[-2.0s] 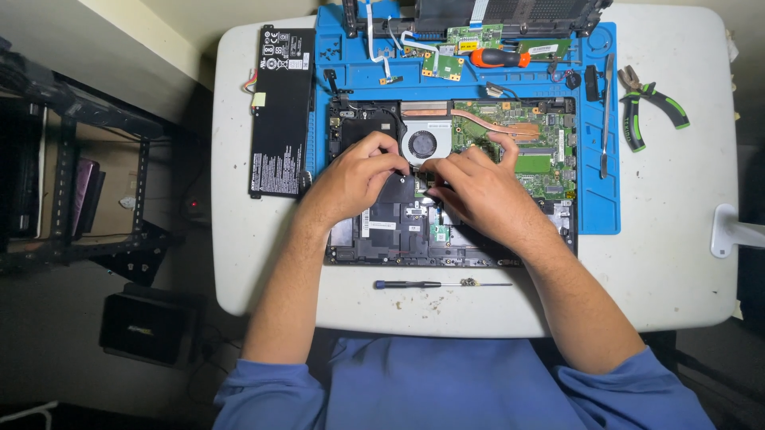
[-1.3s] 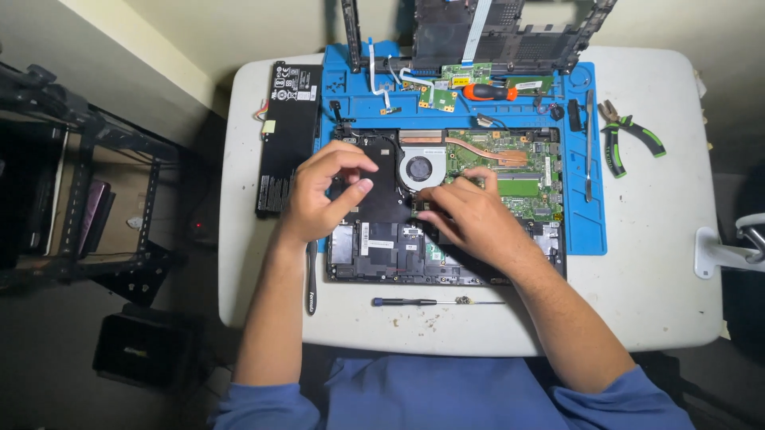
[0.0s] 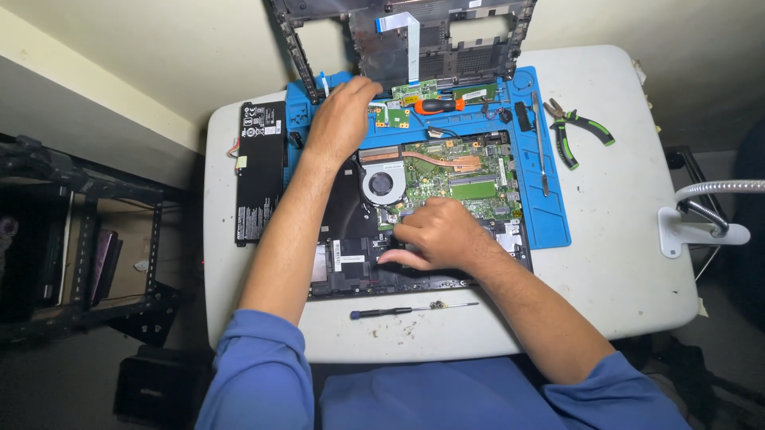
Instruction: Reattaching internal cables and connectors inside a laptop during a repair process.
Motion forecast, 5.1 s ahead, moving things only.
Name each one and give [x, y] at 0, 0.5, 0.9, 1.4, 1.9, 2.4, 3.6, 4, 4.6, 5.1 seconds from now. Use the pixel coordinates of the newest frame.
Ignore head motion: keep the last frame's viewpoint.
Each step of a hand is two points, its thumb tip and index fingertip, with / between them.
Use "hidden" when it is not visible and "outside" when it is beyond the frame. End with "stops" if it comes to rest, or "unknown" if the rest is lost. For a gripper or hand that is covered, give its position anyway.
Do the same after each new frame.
small Wi-Fi card with white label: hidden hidden hidden [365, 168] [355, 213] [356, 217] [363, 215] [371, 220] stops
left hand: [352, 106]/[379, 85] [397, 92]/[400, 92] [395, 102]/[397, 98] [368, 178]/[358, 174] [352, 220]/[348, 190] [354, 218]/[359, 209] [360, 223]/[361, 207] [368, 225]/[368, 212] [346, 218]/[350, 207] [352, 217]/[359, 214]
right hand: [379, 261]/[416, 245] [378, 255]/[418, 241] [378, 244]/[417, 238] [400, 207]/[420, 215] [398, 205]/[417, 216] [398, 205]/[416, 217] [395, 211]/[414, 218] [394, 212]/[412, 219] [375, 231]/[375, 213] [375, 236]/[374, 215]

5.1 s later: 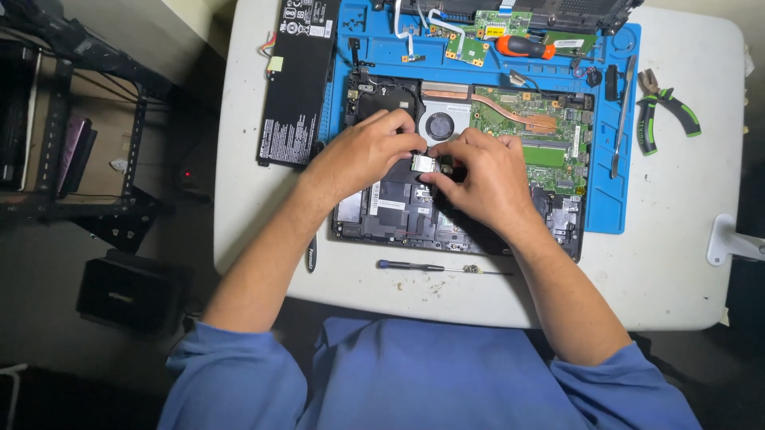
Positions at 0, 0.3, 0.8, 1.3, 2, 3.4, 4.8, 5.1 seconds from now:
left hand: [410, 153]/[420, 151] [415, 150]/[416, 153] [420, 144]/[421, 148] [418, 140]/[419, 142] [418, 143]/[415, 143] [416, 145]/[405, 145] stops
right hand: [428, 180]/[433, 157] [431, 180]/[431, 160] [438, 174]/[439, 155] [433, 163]/[429, 154] [439, 149]/[437, 157] [426, 153]/[432, 159] [420, 148]/[422, 150] [418, 148]/[422, 150]

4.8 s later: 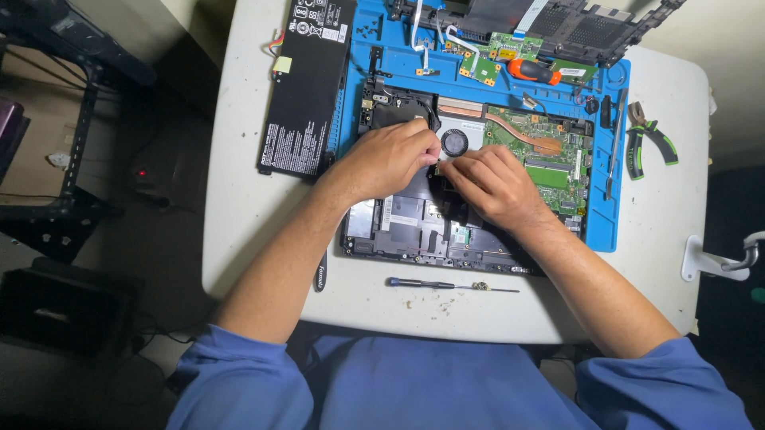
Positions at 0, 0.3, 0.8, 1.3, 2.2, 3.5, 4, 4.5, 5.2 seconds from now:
right hand: [449, 167]/[449, 170] [448, 168]/[448, 169] [449, 167]/[446, 165] [443, 169]/[439, 164] [443, 171]/[436, 162] [456, 168]/[450, 163] [444, 171]/[452, 160] [443, 172]/[443, 153] [448, 165]/[446, 149]

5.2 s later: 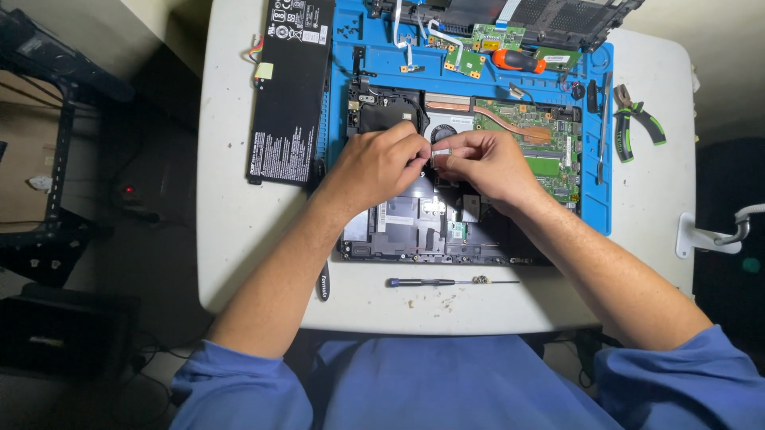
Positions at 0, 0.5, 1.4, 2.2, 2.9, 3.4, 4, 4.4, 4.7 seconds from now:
small Wi-Fi card with white label: [440, 154] [441, 154] [440, 155] [444, 156] [460, 148] [469, 159] [472, 161] [455, 156] [468, 155]
black and white antenna wires: [428, 159] [429, 159] [430, 159] [431, 159] [431, 156] [443, 162] [445, 161] [443, 151] [445, 152]
left hand: [421, 158]/[418, 160] [421, 155]/[418, 160] [420, 157]/[421, 161] [423, 163]/[429, 158] [425, 152]/[430, 152] [418, 161]/[430, 168] [431, 161]/[432, 169] [444, 137]/[451, 140] [427, 110]/[431, 109]
right hand: [439, 163]/[436, 147] [439, 164]/[436, 147] [430, 165]/[439, 145] [433, 161]/[472, 140] [450, 148]/[489, 135] [462, 165]/[490, 148] [467, 166]/[482, 147] [464, 166]/[458, 156] [468, 158]/[462, 149]

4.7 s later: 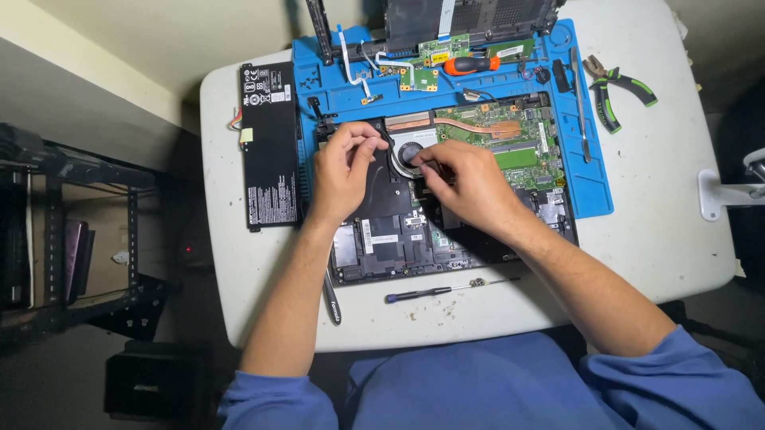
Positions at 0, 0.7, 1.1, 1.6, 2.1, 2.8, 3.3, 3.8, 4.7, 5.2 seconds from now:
small Wi-Fi card with white label: [423, 166] [420, 140] [428, 138] [419, 153] [426, 166] stops
left hand: [373, 136]/[377, 133] [401, 146]/[398, 125] [397, 142]/[405, 134] [403, 162]/[411, 156] [405, 161]/[411, 161] [402, 161]/[408, 160] [401, 162]/[408, 162] stops
right hand: [424, 169]/[416, 162] [406, 145]/[405, 136] [414, 143]/[414, 135] [418, 154]/[416, 147] [423, 174]/[424, 147] [421, 171]/[433, 145] [421, 171]/[437, 140] [418, 172]/[433, 141] [417, 171]/[447, 140] [412, 173]/[447, 142]

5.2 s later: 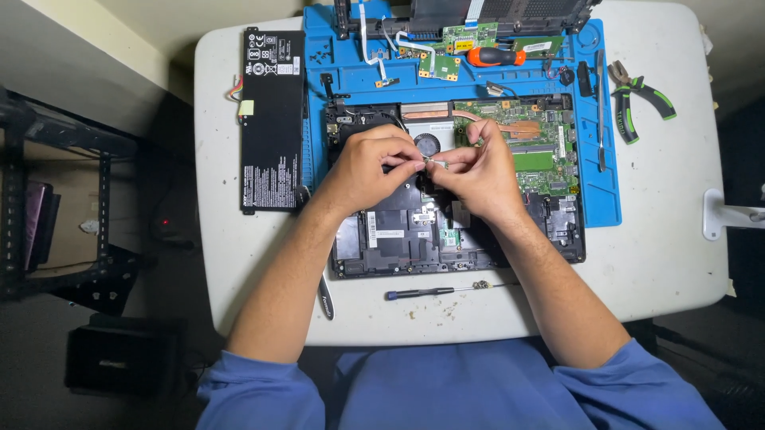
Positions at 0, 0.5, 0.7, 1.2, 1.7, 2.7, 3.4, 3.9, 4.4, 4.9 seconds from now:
left hand: [417, 164]/[422, 158] [417, 164]/[421, 159] [418, 164]/[421, 160] [420, 153]/[428, 155] [420, 152]/[416, 154] [422, 156]/[416, 161] [423, 158]/[415, 162] [421, 160]/[416, 161] [415, 162]/[412, 164] [383, 151]/[386, 147]
right hand: [426, 170]/[466, 140] [426, 169]/[467, 141] [426, 171]/[468, 142] [425, 173]/[461, 145] [425, 170]/[457, 144] [434, 165]/[459, 141] [432, 167]/[463, 140] [426, 169]/[464, 143] [424, 169]/[463, 146] [431, 167]/[443, 154]

